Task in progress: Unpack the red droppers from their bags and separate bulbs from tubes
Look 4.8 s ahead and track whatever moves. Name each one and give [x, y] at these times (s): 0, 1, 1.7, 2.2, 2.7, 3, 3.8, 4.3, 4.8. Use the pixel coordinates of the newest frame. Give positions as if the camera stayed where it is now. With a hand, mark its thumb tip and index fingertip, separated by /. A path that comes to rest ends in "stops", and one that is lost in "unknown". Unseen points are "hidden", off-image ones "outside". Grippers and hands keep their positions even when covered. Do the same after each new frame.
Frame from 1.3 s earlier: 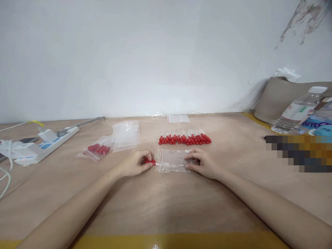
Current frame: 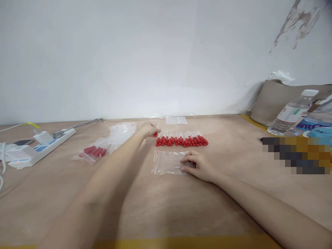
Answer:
clear zip bag: [172, 163] [172, 163] [167, 165] [126, 136] [122, 137] stops
clear zip bag: [95, 151] [95, 151] [95, 151] [95, 151] [98, 152] [88, 152] [168, 170] [172, 169] [170, 177]
left hand: [163, 134]/[158, 133] [164, 136]/[160, 139] [158, 164]/[161, 154] [126, 142]/[123, 140] [102, 144]/[92, 146] [76, 146]/[69, 149] [168, 160]/[162, 154] [162, 167]/[160, 162] [162, 172]/[160, 167]
right hand: [183, 169]/[181, 163] [183, 169]/[181, 163] [181, 174]/[174, 158] [182, 168]/[177, 156] [183, 168]/[178, 158] [183, 168]/[179, 159] [181, 177]/[175, 159] [180, 174]/[175, 160] [160, 165]/[154, 167]

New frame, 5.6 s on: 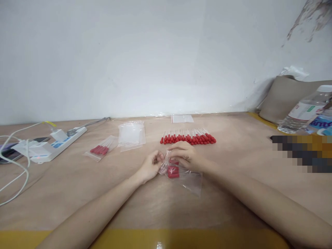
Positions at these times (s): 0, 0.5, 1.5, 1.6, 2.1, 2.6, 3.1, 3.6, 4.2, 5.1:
clear zip bag: [181, 176] [179, 167] [183, 164] stops
bunch of red-bulb droppers: hidden hidden hidden hidden hidden hidden [171, 164] [170, 165] [166, 166] [149, 172]
left hand: [168, 163]/[166, 161] [166, 166]/[169, 167] [172, 168]/[177, 166] [172, 167]/[175, 167] [169, 170]/[176, 168] [171, 168]/[177, 165] [171, 167]/[174, 163] [169, 168]/[173, 164] [168, 170]/[168, 167] [143, 176]/[144, 172]
right hand: [174, 159]/[168, 157] [189, 171]/[188, 165] [190, 173]/[187, 162] stops

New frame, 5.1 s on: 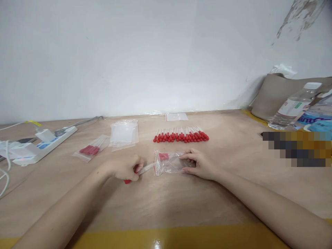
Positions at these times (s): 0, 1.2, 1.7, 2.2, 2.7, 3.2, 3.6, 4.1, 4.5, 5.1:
bunch of red-bulb droppers: [138, 172] [151, 137] [151, 138] [153, 136] [153, 136] [153, 136] [153, 136] [153, 136] [153, 136] hidden
pair of red-bulb droppers: [165, 157] [165, 157] [165, 157] [165, 157] [165, 156] [164, 159] [161, 158] [153, 145] [136, 119] [158, 131]
left hand: [134, 176]/[135, 172] [153, 136]/[151, 136] [152, 138]/[150, 137] [149, 139]/[148, 140] [164, 161]/[167, 154] [161, 162]/[162, 160] [159, 161]/[163, 158] [149, 148]/[152, 145] [132, 121]/[132, 117] [159, 133]/[158, 131]
right hand: [183, 172]/[179, 160] [182, 172]/[179, 161] [183, 172]/[179, 161] [186, 164]/[182, 156] [187, 166]/[181, 156] [187, 166]/[181, 157] [188, 176]/[181, 153] stops

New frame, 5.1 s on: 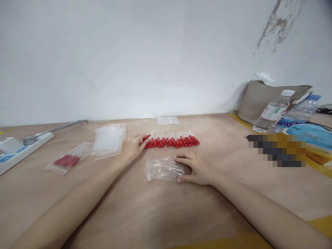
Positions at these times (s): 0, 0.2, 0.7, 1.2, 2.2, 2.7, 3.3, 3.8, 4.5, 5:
clear zip bag: [164, 169] [164, 169] [164, 169] [164, 169] [159, 174] [136, 159] [107, 140] stops
clear zip bag: [70, 159] [70, 159] [70, 159] [70, 159] [70, 159] [70, 159] [38, 176] [165, 172] [167, 168] [165, 176]
pair of red-bulb droppers: [147, 137] [145, 138] [136, 137] [134, 142] hidden hidden hidden hidden hidden hidden
left hand: [148, 139]/[148, 136] [147, 136]/[145, 136] [138, 139]/[136, 137] [135, 142]/[136, 143] [153, 172]/[150, 166] unknown
right hand: [179, 183]/[174, 159] [179, 183]/[174, 159] [179, 184]/[174, 159] [179, 183]/[174, 159] [178, 186]/[170, 159] [177, 181]/[170, 160] [177, 180]/[171, 161] [176, 178]/[169, 161] [174, 171]/[169, 162] [156, 168]/[152, 170]

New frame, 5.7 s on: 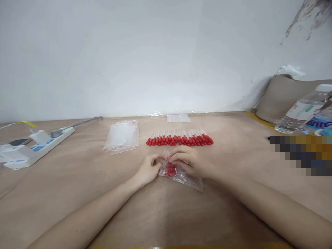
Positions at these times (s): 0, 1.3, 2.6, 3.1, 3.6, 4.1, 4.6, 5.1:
clear zip bag: [181, 174] [184, 166] [180, 167] stops
bunch of red-bulb droppers: hidden [174, 166] [161, 162] [158, 161] [136, 127] [147, 136] stops
left hand: [163, 165]/[168, 160] [171, 170]/[173, 164] [158, 164]/[158, 161] [160, 161]/[159, 157] [136, 129]/[132, 124] [151, 137]/[147, 136] [145, 132]/[142, 134] [150, 136]/[147, 139]
right hand: [176, 161]/[171, 165] [191, 171]/[187, 161] stops

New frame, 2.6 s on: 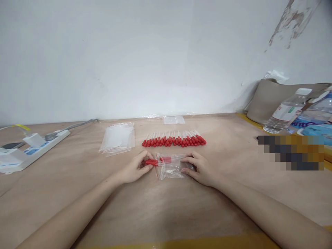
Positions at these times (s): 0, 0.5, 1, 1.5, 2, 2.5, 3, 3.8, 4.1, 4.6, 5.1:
bunch of red-bulb droppers: [155, 163] [153, 162] [131, 129] [142, 138] [141, 139] [141, 139] [141, 141] [144, 141] [144, 141] [144, 141] hidden
pair of red-bulb droppers: [168, 159] [168, 159] [168, 159] [168, 159] [168, 159] [168, 159] [168, 159] [167, 161] [165, 163] [158, 155] [159, 129]
left hand: [152, 165]/[153, 162] [154, 161]/[154, 158] [131, 131]/[128, 127] [147, 138]/[143, 138] [140, 134]/[138, 136] [146, 137]/[143, 140] [142, 137]/[142, 137] [166, 166]/[167, 159] [166, 165]/[167, 165] [155, 154]/[158, 155] [158, 134]/[159, 133]

